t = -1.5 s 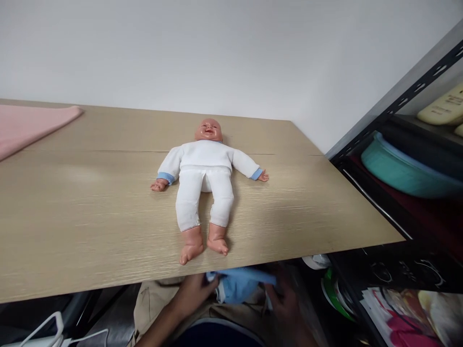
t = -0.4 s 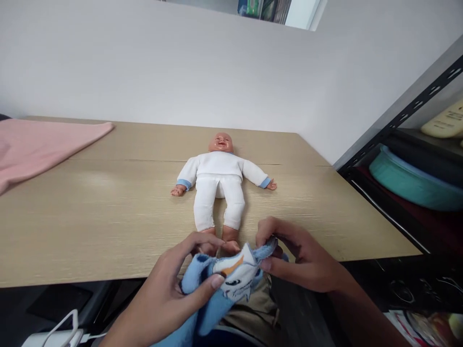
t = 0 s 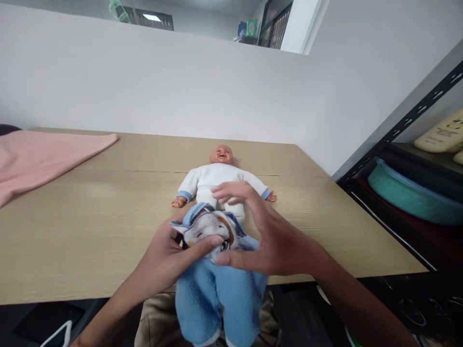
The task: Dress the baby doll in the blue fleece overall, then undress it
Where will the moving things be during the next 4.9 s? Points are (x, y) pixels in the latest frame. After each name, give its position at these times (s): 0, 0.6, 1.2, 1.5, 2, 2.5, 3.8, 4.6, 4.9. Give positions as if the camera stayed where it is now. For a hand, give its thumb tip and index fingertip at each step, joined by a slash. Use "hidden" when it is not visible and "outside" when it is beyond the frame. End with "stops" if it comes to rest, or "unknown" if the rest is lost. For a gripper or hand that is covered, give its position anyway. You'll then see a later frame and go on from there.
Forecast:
blue fleece overall: (217, 270) (212, 264) (219, 256) (218, 258) (223, 264) (215, 261) (217, 258) (217, 273) (215, 274)
left hand: (221, 233)/(216, 217) (211, 238)/(189, 217) (218, 225)/(215, 225) (214, 265)/(218, 245) (207, 292)/(222, 258) (214, 233)/(226, 227) (210, 253)/(208, 234) (198, 266)/(198, 256) (200, 274)/(200, 261)
right hand: (215, 260)/(212, 205) (221, 256)/(235, 248) (229, 265)/(240, 240) (230, 228)/(218, 224) (222, 256)/(217, 248) unknown

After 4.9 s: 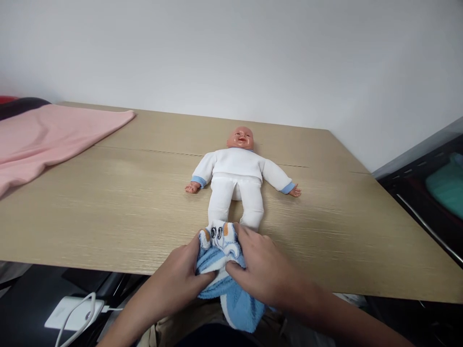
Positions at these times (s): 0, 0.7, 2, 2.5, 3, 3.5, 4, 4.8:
blue fleece overall: (228, 270) (229, 268) (231, 264) (232, 256) (231, 243) (235, 229) (236, 229) (244, 226)
left hand: (211, 267)/(212, 252) (210, 251)/(209, 240) (216, 253)/(207, 221) (215, 244)/(208, 219) (209, 228)/(214, 210) (209, 221)/(217, 199) (199, 198)/(204, 205) (251, 203)/(248, 202)
right hand: (230, 259)/(227, 243) (233, 254)/(228, 235) (241, 254)/(231, 227) (239, 249)/(232, 222) (236, 233)/(230, 222) (230, 230)/(221, 208) (254, 218)/(259, 211) (264, 242)/(254, 233)

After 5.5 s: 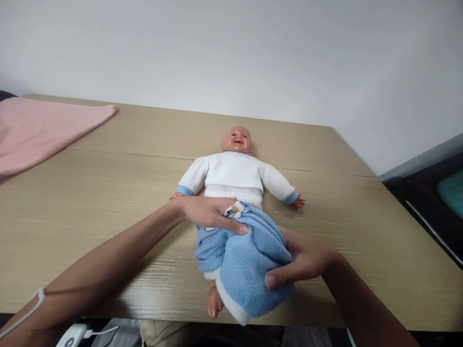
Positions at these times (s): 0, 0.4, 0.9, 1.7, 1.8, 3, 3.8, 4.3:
blue fleece overall: (242, 255) (242, 248) (241, 239) (252, 257) (251, 266) (249, 254) (236, 253) (233, 235)
left hand: (247, 237)/(244, 240) (227, 255)/(230, 247) unknown
right hand: (274, 288)/(245, 253) (267, 238)/(251, 234) (274, 248)/(268, 254) (262, 272)/(268, 260) (255, 281)/(263, 270) (269, 270)/(279, 253) (266, 231)/(264, 231) (257, 206)/(262, 205)

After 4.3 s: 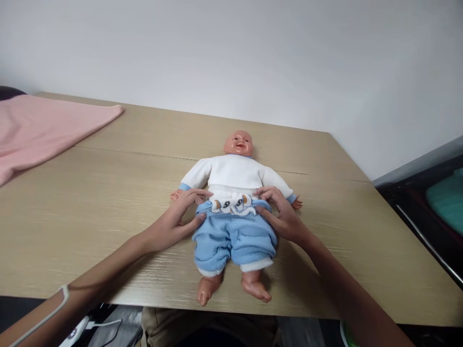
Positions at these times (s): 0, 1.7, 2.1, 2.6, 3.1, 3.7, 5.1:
blue fleece overall: (234, 231) (232, 221) (238, 210) (237, 212) (235, 215) (236, 217) (242, 214)
left hand: (205, 213)/(206, 211) (209, 202)/(214, 193) (215, 186)/(223, 188) (215, 183)/(216, 193) (203, 174)/(210, 177) (219, 171)/(217, 178) (214, 177)/(217, 181)
right hand: (256, 206)/(261, 205) (260, 198)/(257, 194) unknown

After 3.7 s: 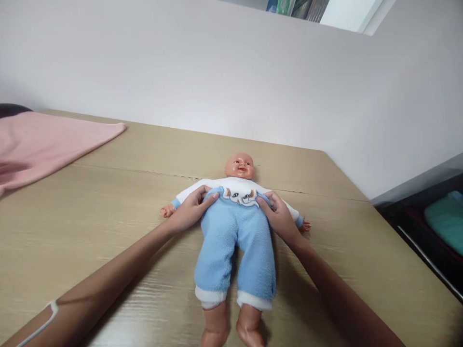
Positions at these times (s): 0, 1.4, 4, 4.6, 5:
left hand: (220, 192)/(217, 199) (215, 198)/(217, 202) (213, 203)/(211, 204) (207, 191)/(206, 194) (207, 194)/(204, 195)

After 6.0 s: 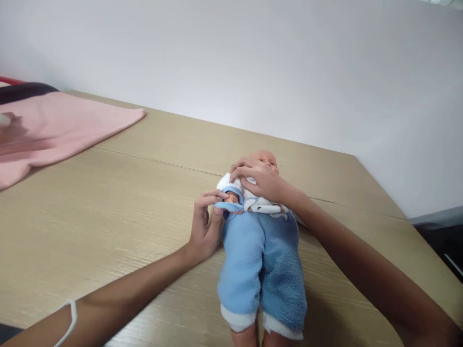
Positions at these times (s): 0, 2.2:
left hand: (218, 207)/(220, 202) (241, 169)/(237, 170)
right hand: (241, 177)/(232, 182) (255, 181)/(259, 185)

